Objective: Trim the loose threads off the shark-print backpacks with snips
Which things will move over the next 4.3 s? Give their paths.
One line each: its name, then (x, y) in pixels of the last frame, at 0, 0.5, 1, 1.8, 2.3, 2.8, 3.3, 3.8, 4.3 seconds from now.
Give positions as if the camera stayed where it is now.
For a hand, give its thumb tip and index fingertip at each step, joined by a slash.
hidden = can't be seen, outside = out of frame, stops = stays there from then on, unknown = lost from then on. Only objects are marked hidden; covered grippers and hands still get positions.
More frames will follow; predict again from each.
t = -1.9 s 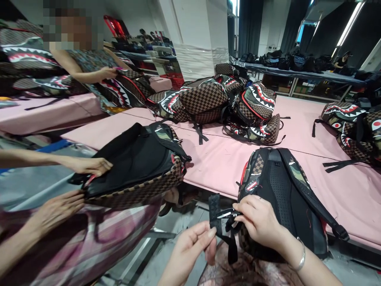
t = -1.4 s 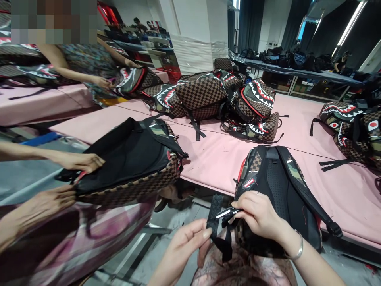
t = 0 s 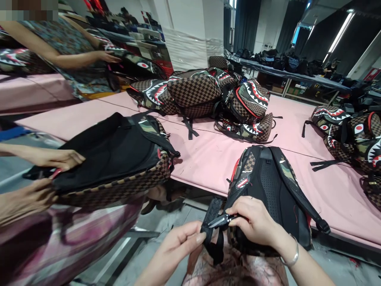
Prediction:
checkered shark-print backpack with black back panel: (267, 198) (269, 194) (269, 193) (268, 190) (268, 189) (267, 187) (263, 186) (259, 183) (255, 175)
black thread snips with red ribbon: (222, 220) (264, 193) (258, 175) (272, 174) (263, 182) (264, 180) (256, 178) (252, 173) (251, 164)
left hand: (210, 235)/(206, 250) (221, 193)/(222, 194) (252, 181)/(250, 179) (252, 182)/(250, 178) (253, 181)/(251, 178) (252, 181)/(252, 178) (241, 180)/(242, 174) (238, 179)/(242, 173) (235, 174)/(240, 167)
right hand: (230, 220)/(228, 217) (262, 193)/(259, 194) (253, 173)/(257, 178) (270, 166)/(267, 174) (260, 183)/(263, 185) (261, 181)/(265, 183) (254, 179)/(259, 180) (253, 175)/(257, 176) (251, 167)/(253, 166)

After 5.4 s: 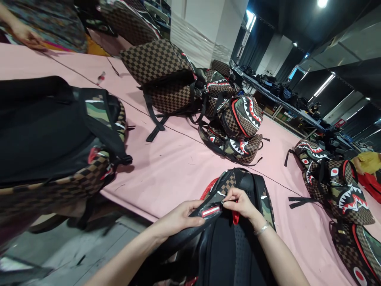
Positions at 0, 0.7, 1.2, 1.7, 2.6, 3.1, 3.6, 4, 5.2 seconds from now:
checkered shark-print backpack with black back panel: (232, 232) (233, 225) (230, 227) (231, 233) (237, 243) (241, 246) (241, 253) (237, 252) (238, 250)
black thread snips with red ribbon: (225, 201) (229, 199) (222, 203) (228, 209) (227, 228) (238, 225) (235, 230) (225, 232) (228, 215)
left hand: (207, 221)/(216, 209) (207, 214)/(217, 201) (205, 220)/(218, 201) (215, 217)/(217, 195) (218, 218)/(216, 220) (216, 221)/(214, 220) (146, 209)/(149, 206) (217, 210)/(213, 217) (202, 202)/(199, 202)
right hand: (223, 206)/(226, 204) (228, 203)/(229, 199) (221, 209)/(221, 203) (228, 212)/(228, 210) (229, 235)/(228, 238) (235, 228)/(235, 227) (224, 231)/(223, 232) (214, 234)/(214, 239) (228, 216)/(225, 218)

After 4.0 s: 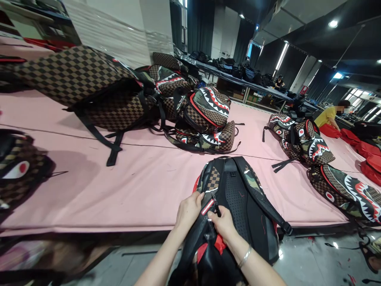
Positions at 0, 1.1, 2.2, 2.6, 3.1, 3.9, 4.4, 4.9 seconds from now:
checkered shark-print backpack with black back panel: (229, 216) (231, 215) (232, 217) (232, 216) (232, 215) (229, 222) (229, 227) (232, 225)
black thread snips with red ribbon: (216, 207) (215, 195) (214, 195) (213, 199) (213, 202) (242, 241) (200, 229) (200, 215)
left hand: (203, 195)/(203, 202) (188, 195)/(186, 197) (198, 203)/(196, 205) (194, 202)/(193, 204) (175, 202)/(175, 204) outside/(172, 264) (173, 264)/(179, 247) (177, 266)/(180, 244)
right hand: (207, 212)/(209, 216) (215, 196)/(214, 198) (213, 199)/(218, 191) (212, 201)/(212, 198) (211, 204)/(211, 203) (245, 236)/(241, 236) (189, 240)/(193, 234) (186, 223)/(191, 229)

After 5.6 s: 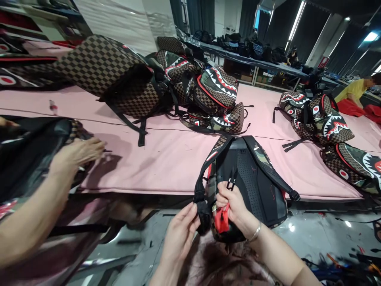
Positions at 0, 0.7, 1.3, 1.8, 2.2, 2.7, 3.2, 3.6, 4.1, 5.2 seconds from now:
black thread snips with red ribbon: (231, 184) (217, 208) (219, 186) (210, 193) (208, 188) (222, 190) (230, 202) (224, 202) (232, 200) (229, 210)
left hand: (202, 207)/(201, 201) (204, 203)/(202, 197) (208, 199)/(197, 194) (214, 210)/(207, 206) (212, 212)/(210, 206) (216, 209)/(210, 204) (214, 206)/(208, 202) (217, 206)/(212, 204) (209, 207)/(207, 212) (210, 214)/(211, 213)
right hand: (217, 188)/(218, 195) (216, 207)/(209, 203) (209, 191)/(215, 199) (203, 196)/(210, 203) (201, 196)/(212, 201) (214, 195)/(217, 201) (232, 205)/(230, 201) (227, 205)/(226, 198) (230, 205)/(229, 202) (222, 213)/(221, 214)

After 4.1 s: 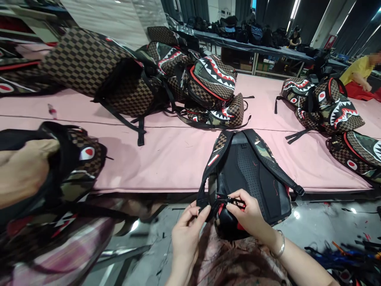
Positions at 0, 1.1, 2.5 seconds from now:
checkered shark-print backpack with black back panel: (248, 182) (248, 181) (216, 188)
black thread snips with red ribbon: (231, 200) (228, 210) (271, 211)
right hand: (228, 205)/(228, 202) (220, 214)/(220, 215) (264, 214)/(263, 209)

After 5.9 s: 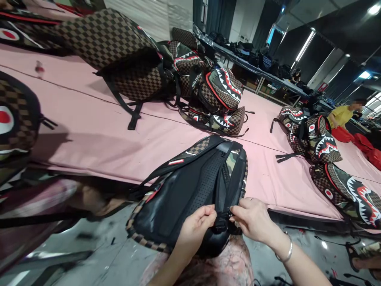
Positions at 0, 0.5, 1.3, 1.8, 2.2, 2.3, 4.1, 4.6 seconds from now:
checkered shark-print backpack with black back panel: (193, 199) (200, 205) (192, 198) (194, 196) (194, 196) (194, 196) (198, 195) (198, 194)
black thread snips with red ribbon: (231, 213) (234, 215) (239, 218) (237, 204) (234, 207) (237, 207) (235, 216) (219, 241)
left hand: (218, 212)/(215, 219) (220, 205)/(215, 215) (217, 194)/(219, 196) (221, 198)/(220, 197) (224, 197)/(222, 198) (222, 197)/(221, 197) (206, 237)/(209, 221) unknown
right hand: (233, 216)/(235, 216) (221, 242)/(221, 231) (237, 225)/(235, 213) (243, 208)/(239, 206) (240, 212)/(238, 207) (243, 211)/(240, 207) (224, 221)/(229, 233) (214, 246)/(218, 249)

